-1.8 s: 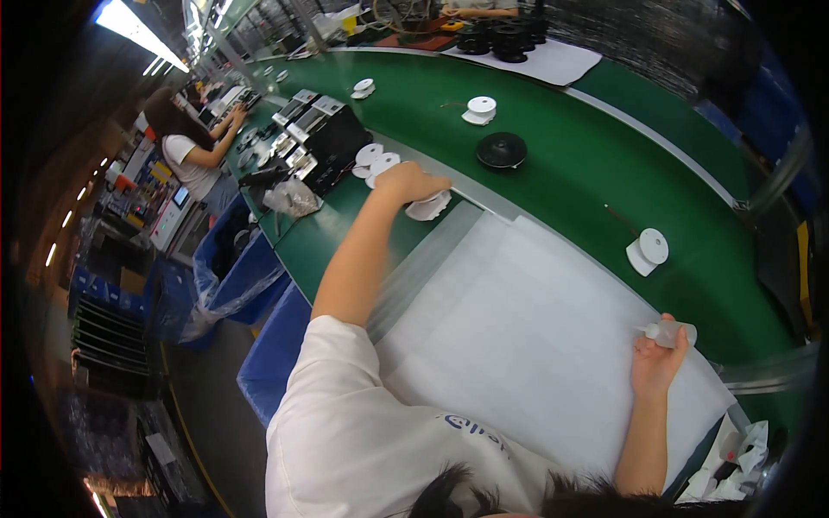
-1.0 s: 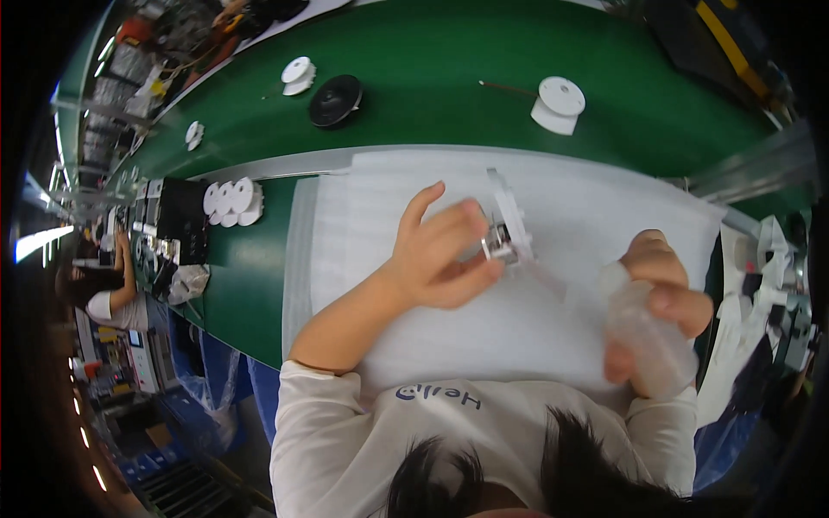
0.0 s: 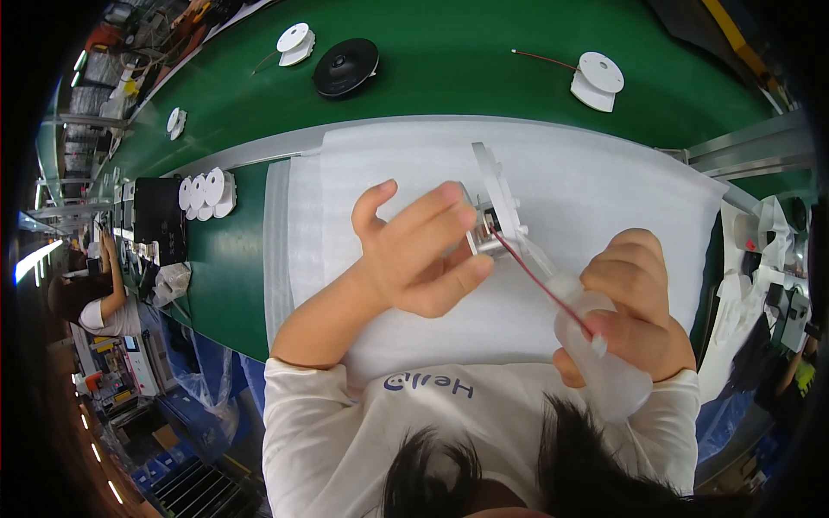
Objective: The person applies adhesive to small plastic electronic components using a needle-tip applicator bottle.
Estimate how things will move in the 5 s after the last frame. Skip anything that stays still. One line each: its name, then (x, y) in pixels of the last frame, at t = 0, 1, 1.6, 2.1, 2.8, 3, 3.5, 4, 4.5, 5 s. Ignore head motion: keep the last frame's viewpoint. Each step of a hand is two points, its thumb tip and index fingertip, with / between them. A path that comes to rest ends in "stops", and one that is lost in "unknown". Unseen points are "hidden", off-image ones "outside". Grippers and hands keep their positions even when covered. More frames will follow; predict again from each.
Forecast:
translucent needle-tip glue bottle: (600, 350) (589, 349) (588, 350) (629, 297) (598, 163) (579, 159) (582, 150) (592, 152) (599, 156) (671, 257)
white plastic component with red wire: (494, 210) (475, 212) (448, 205) (412, 173) (256, 122) stops
white plastic component with red wire: (295, 44) (295, 44) (295, 44) (295, 44) (295, 44) (450, 11) (442, 24) (450, 103) (470, 111) (496, 187)
left hand: (465, 239)/(488, 264) (488, 273)/(446, 176) (420, 235)/(421, 164) (368, 194)/(377, 134) (433, 7)/(386, 10) (468, 14)/(430, 20) (445, 61)/(368, 22) (447, 150)/(382, 111) (470, 167)/(412, 120) (476, 229)/(453, 201)
right hand: (547, 349)/(585, 320) (540, 356)/(576, 336) (538, 355)/(575, 335) (587, 377)/(617, 305) (607, 148)/(578, 153) (593, 140)/(564, 149) (597, 130)/(564, 139) (605, 128)/(572, 136) (620, 132)/(585, 133) (667, 282)/(664, 197)

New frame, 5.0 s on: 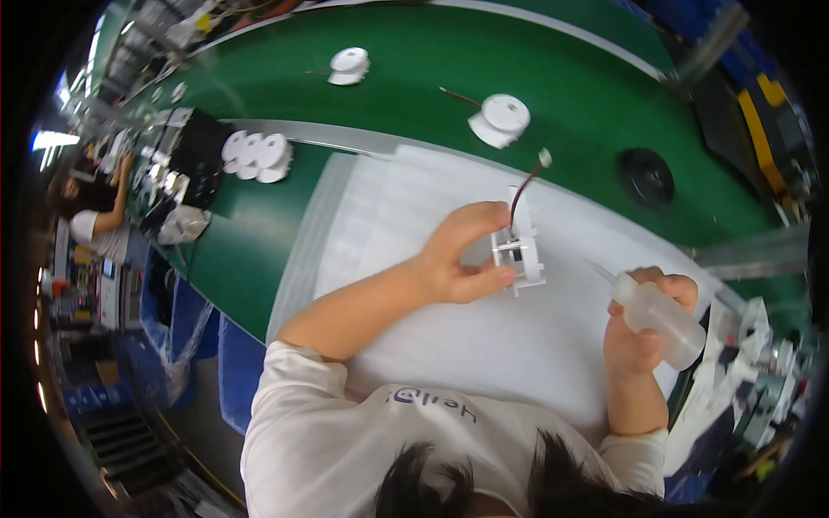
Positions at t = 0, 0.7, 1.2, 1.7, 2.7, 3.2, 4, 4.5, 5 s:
translucent needle-tip glue bottle: (661, 321) (599, 380) (592, 389) (579, 397) (576, 382) (578, 378) (580, 241) (586, 243) (649, 318)
white plastic component with red wire: (518, 245) (532, 289) (525, 288) (524, 266) (521, 250) (516, 238) (443, 113) stops
white plastic component with red wire: (348, 66) (348, 66) (348, 66) (348, 66) (348, 66) (348, 66) (348, 66) (551, 111) (531, 227)
left hand: (504, 270)/(501, 237) (507, 333)/(529, 303) (506, 320)/(519, 343) (481, 313)/(501, 251) (514, 316)/(488, 218) (504, 305)/(476, 212) (420, 89)/(393, 68) (542, 132)/(514, 109) (500, 248)/(512, 216)
right hand: (655, 337)/(663, 275) (543, 383)/(595, 355) (559, 382)/(588, 369) (541, 396)/(583, 387) (539, 384)/(577, 373) (539, 376)/(577, 364) (590, 231)/(558, 232) (594, 234)/(562, 233) (640, 346)/(646, 282)

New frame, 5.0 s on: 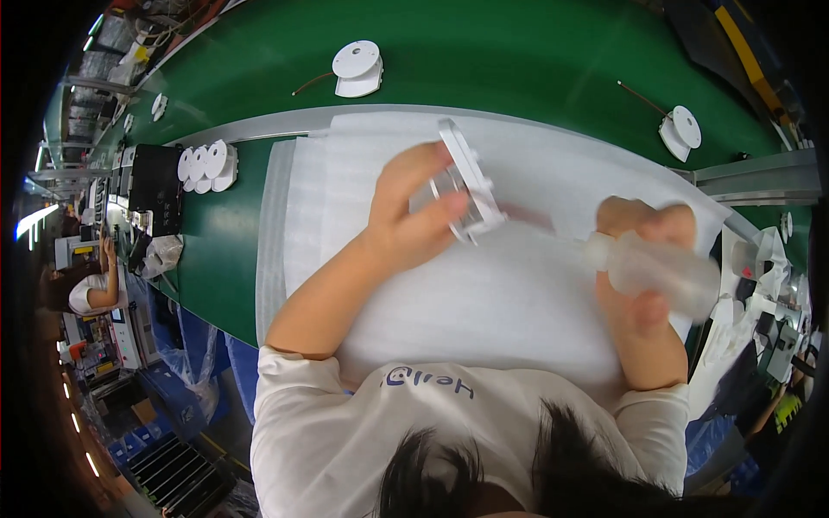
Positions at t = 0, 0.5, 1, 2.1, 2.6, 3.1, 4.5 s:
translucent needle-tip glue bottle: (654, 273) (614, 337) (589, 349) (581, 343) (571, 337) (604, 192) (583, 167)
white plastic component with red wire: (465, 184) (504, 220) (502, 212) (492, 206) (480, 189) (400, 54) (439, 39)
left hand: (465, 201)/(459, 166) (478, 250)/(498, 256) (477, 250)/(495, 248) (500, 268)/(473, 168) (473, 218)/(478, 178) (416, 74)/(371, 46) (244, 146)/(219, 157)
right hand: (644, 311)/(646, 225) (561, 362)/(612, 308) (556, 330)/(577, 323) (539, 338)/(576, 334) (535, 327)/(568, 324) (610, 195)/(576, 170) (600, 152)/(574, 146)

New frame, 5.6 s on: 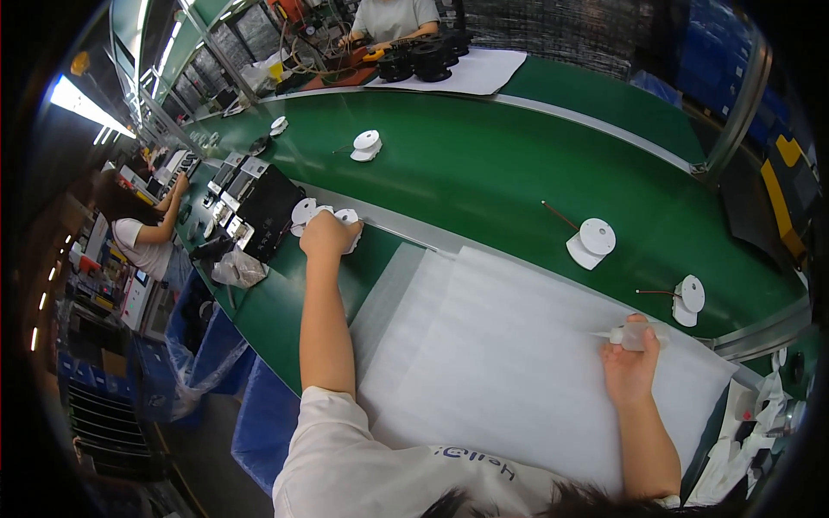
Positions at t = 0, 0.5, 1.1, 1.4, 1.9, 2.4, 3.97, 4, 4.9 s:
translucent needle-tip glue bottle: (637, 337) (636, 336) (638, 336) (639, 334) (642, 338) (660, 425) (608, 452) (609, 450) (608, 443)
white plastic component with red wire: (346, 229) (348, 229) (350, 231) (349, 228) (467, 269) (595, 338) (588, 333) (588, 334) (598, 327)
left hand: (363, 228)/(332, 226) (361, 228)/(333, 228) (362, 227)/(335, 229) (360, 218)/(338, 226) (435, 296)/(427, 192) (553, 350)/(576, 366) (546, 376)/(554, 308) (545, 377)/(550, 306) (555, 350)/(555, 310)
right hand: (651, 329)/(633, 320) (650, 328)/(633, 320) (653, 329)/(633, 321) (653, 328)/(635, 320) (657, 332)/(643, 319) (622, 437)/(678, 396) (575, 448)/(610, 444) (574, 448)/(609, 446) (580, 434)/(609, 430)

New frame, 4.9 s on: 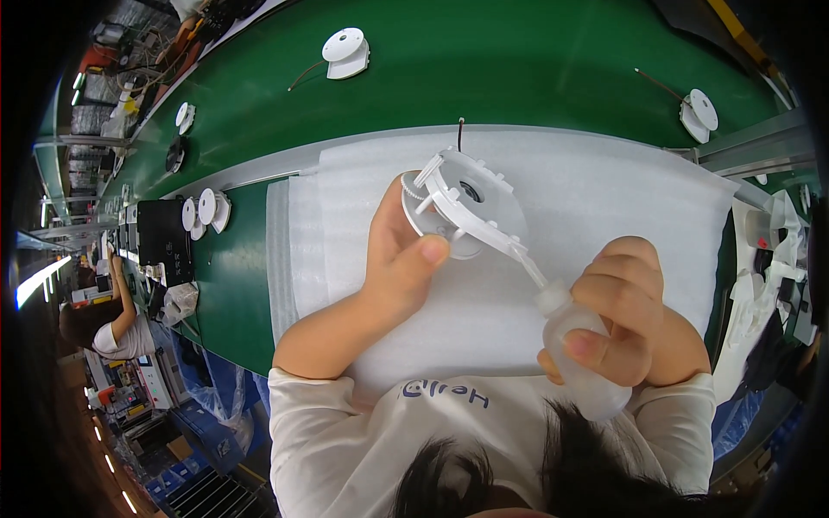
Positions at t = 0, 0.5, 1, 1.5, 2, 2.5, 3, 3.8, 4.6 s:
translucent needle-tip glue bottle: (583, 352) (574, 171) (573, 182) (574, 181) (577, 192) (585, 187) (574, 186) (620, 344) (585, 355)
white plastic component with red wire: (461, 205) (446, 49) (533, 62) stops
white plastic component with red wire: (346, 53) (346, 53) (396, 40) (374, 23) (337, 141) (340, 155) (344, 151) (477, 229) (479, 238)
left hand: (443, 246)/(449, 176) (472, 79)/(419, 67) (423, 31)/(381, 41) (410, 41)/(368, 30) (423, 160)/(361, 121) (443, 172)/(398, 129) (432, 166)/(381, 127) (474, 256)/(481, 274) (472, 245)/(488, 287)
right hand: (542, 340)/(573, 341) (603, 159)/(552, 164) (594, 160)/(550, 177) (594, 162)/(554, 175) (591, 185)/(555, 183) (597, 182)/(565, 179) (588, 182)/(558, 178) (563, 371)/(623, 310) (541, 347)/(571, 330)

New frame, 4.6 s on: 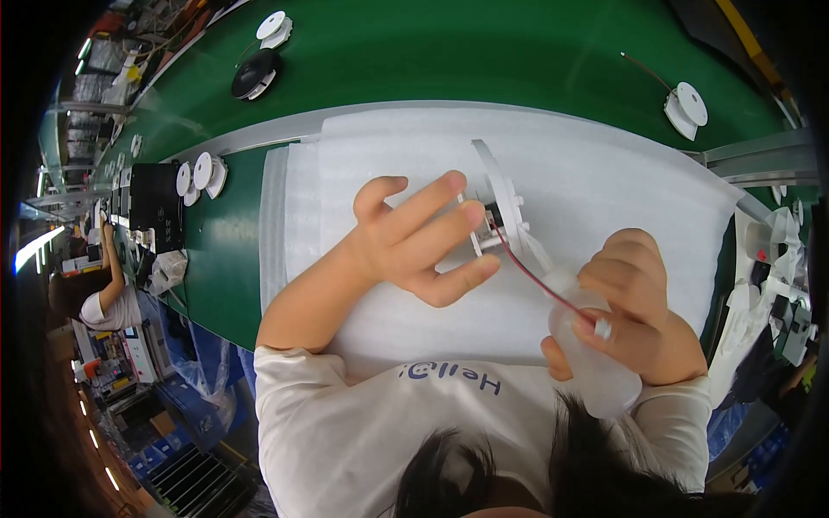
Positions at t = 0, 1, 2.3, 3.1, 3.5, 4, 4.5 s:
translucent needle-tip glue bottle: (592, 347) (572, 351) (580, 177) (568, 176) (570, 177) (649, 332) (621, 341)
white plastic component with red wire: (496, 207) (475, 211) (500, 38) (583, 29) stops
white plastic component with red wire: (273, 28) (273, 28) (273, 28) outside outside (501, 208) (501, 217)
left hand: (476, 225)/(493, 267) (480, 249)/(445, 170) (503, 62)/(456, 37) outside/(368, 0) (348, 15)/(295, 6) (475, 242)/(493, 247) (476, 249)/(498, 267)
right hand: (545, 335)/(580, 318) (533, 343)/(572, 345) (600, 154)/(551, 176) (580, 164)/(535, 181) (576, 169)/(536, 178) (577, 352)/(651, 276) (561, 350)/(622, 298)

